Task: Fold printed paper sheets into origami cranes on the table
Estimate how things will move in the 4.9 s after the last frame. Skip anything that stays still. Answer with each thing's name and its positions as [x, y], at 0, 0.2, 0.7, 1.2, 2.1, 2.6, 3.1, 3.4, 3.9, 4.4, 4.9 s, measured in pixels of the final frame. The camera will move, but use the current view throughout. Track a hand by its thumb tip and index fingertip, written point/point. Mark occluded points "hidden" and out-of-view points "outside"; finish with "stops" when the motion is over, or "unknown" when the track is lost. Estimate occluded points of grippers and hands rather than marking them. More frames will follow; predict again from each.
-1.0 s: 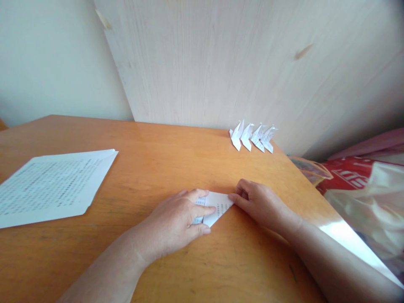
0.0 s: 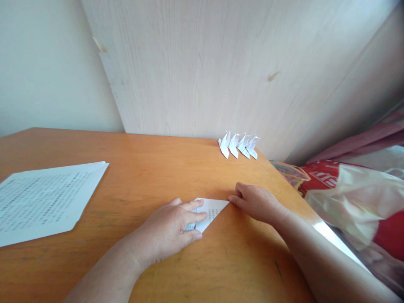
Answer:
left hand: [200, 235]/[210, 219] [200, 236]/[210, 220] [201, 236]/[211, 221] [202, 238]/[211, 221] [202, 235]/[211, 226] [203, 232]/[212, 222] [198, 228]/[211, 218] [197, 227]/[210, 218] [195, 228]/[209, 220] [200, 226]/[208, 223] [199, 227]/[209, 225]
right hand: [232, 197]/[240, 201] [231, 191]/[236, 196] [223, 201]/[223, 206] [226, 196]/[228, 204] [218, 241]/[214, 217] [211, 252]/[205, 226] [208, 253]/[204, 246] [203, 261]/[202, 256] [202, 268]/[197, 267] [209, 232]/[208, 233] [203, 231]/[208, 235]

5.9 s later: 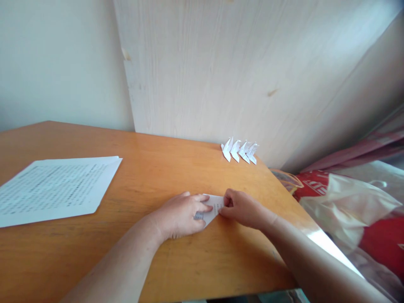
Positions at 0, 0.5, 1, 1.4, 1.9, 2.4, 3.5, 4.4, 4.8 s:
partly folded printed paper: [210, 210] [210, 210] [209, 210] [207, 210] [201, 210] [201, 210] [203, 208] [214, 185] [212, 190]
left hand: [203, 222]/[216, 212] [200, 223]/[214, 211] [199, 222]/[213, 210] [199, 222]/[211, 198] [194, 200]/[198, 180] [195, 201]/[194, 193] [191, 203]/[193, 201] [207, 192]/[201, 179] [196, 188]/[198, 185]
right hand: [225, 209]/[227, 207] [234, 203]/[233, 201] [236, 201]/[234, 198] [234, 194]/[234, 195] [225, 200]/[228, 199] [225, 203]/[224, 200] [225, 204]/[228, 201] [232, 183]/[237, 189] [234, 183]/[234, 189]

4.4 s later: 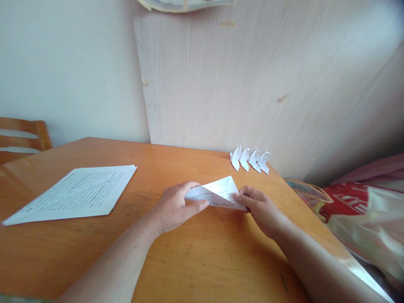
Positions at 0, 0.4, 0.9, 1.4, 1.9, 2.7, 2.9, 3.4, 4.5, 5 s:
partly folded printed paper: [216, 194] [214, 199] [214, 204] [214, 206] [214, 205] [216, 212] [216, 212] [217, 208] [213, 207] [211, 206]
left hand: [207, 201]/[203, 188] [198, 197]/[201, 194] [197, 200]/[201, 197] [197, 202]/[202, 200] [196, 202]/[202, 199] [197, 204]/[203, 195] [198, 203]/[203, 189] [198, 200]/[201, 197] [197, 195]/[200, 194] [197, 193]/[199, 192]
right hand: [235, 194]/[241, 200] [236, 194]/[238, 200] [236, 193]/[233, 191] [234, 198]/[233, 188] [234, 198]/[232, 188] [232, 202]/[229, 197] [230, 202]/[229, 199] [234, 197]/[232, 195] [233, 194]/[227, 201] [229, 201]/[229, 207]

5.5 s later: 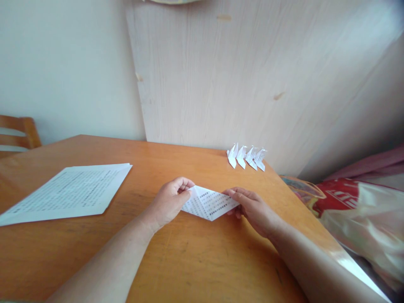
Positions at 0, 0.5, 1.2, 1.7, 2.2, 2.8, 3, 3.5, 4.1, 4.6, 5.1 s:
partly folded printed paper: [208, 204] [211, 206] [210, 203] [210, 205] [212, 205] [212, 201] [218, 189] [217, 187] [209, 210] [208, 223] [206, 231]
left hand: [194, 190]/[195, 189] [194, 199]/[197, 198] [191, 182]/[194, 187] [190, 190]/[192, 190] [194, 201]/[198, 203] [190, 196]/[196, 194] [187, 183]/[184, 176] [199, 185]/[202, 193] [206, 198]/[206, 201] [202, 199]/[202, 191] [204, 207]/[207, 197]
right hand: [229, 192]/[223, 199] [234, 189]/[231, 183] [236, 195]/[236, 190] [236, 188]/[234, 193] [231, 204]/[224, 201] [228, 199]/[229, 203] [234, 190]/[232, 192] [235, 185]/[227, 182] [232, 191]/[225, 195] [219, 204]/[222, 206] [222, 214]/[212, 217]

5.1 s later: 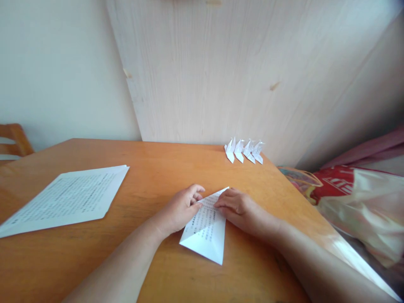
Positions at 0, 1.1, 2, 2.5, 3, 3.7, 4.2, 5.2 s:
partly folded printed paper: [207, 227] [206, 225] [205, 209] [204, 208] [208, 217] [206, 227] [212, 221] [206, 215]
left hand: [203, 204]/[206, 194] [185, 240]/[203, 229] [195, 213]/[189, 221] [191, 209]/[190, 213] [201, 216]/[195, 227] [192, 212]/[202, 206] [195, 212]/[196, 217] [190, 215]/[199, 216]
right hand: [222, 209]/[212, 213] [225, 209]/[215, 213] [230, 208]/[220, 207] [231, 208]/[220, 207] [227, 206]/[220, 208] [228, 201]/[220, 202] [230, 196]/[224, 197] [211, 262]/[215, 248]

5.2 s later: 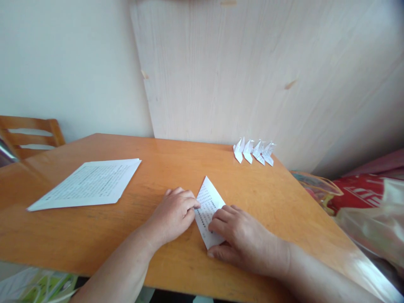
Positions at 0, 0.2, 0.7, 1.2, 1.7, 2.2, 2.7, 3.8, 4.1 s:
partly folded printed paper: [209, 210] [209, 207] [208, 200] [212, 212] [211, 211] [211, 211] [208, 205] [201, 181] [202, 186]
left hand: [193, 209]/[202, 211] [192, 209]/[202, 211] [192, 212]/[197, 213] [191, 209]/[198, 210] [190, 202]/[193, 205] [187, 207]/[200, 203] [189, 210]/[201, 202] [191, 184]/[193, 185] [180, 176]/[186, 184]
right hand: [210, 254]/[216, 242] [216, 240]/[220, 244] [218, 221]/[222, 224] [222, 232]/[215, 211] [228, 215]/[218, 204] [225, 230]/[214, 205] [223, 228]/[223, 233] [222, 200]/[218, 198] [228, 195]/[224, 197]

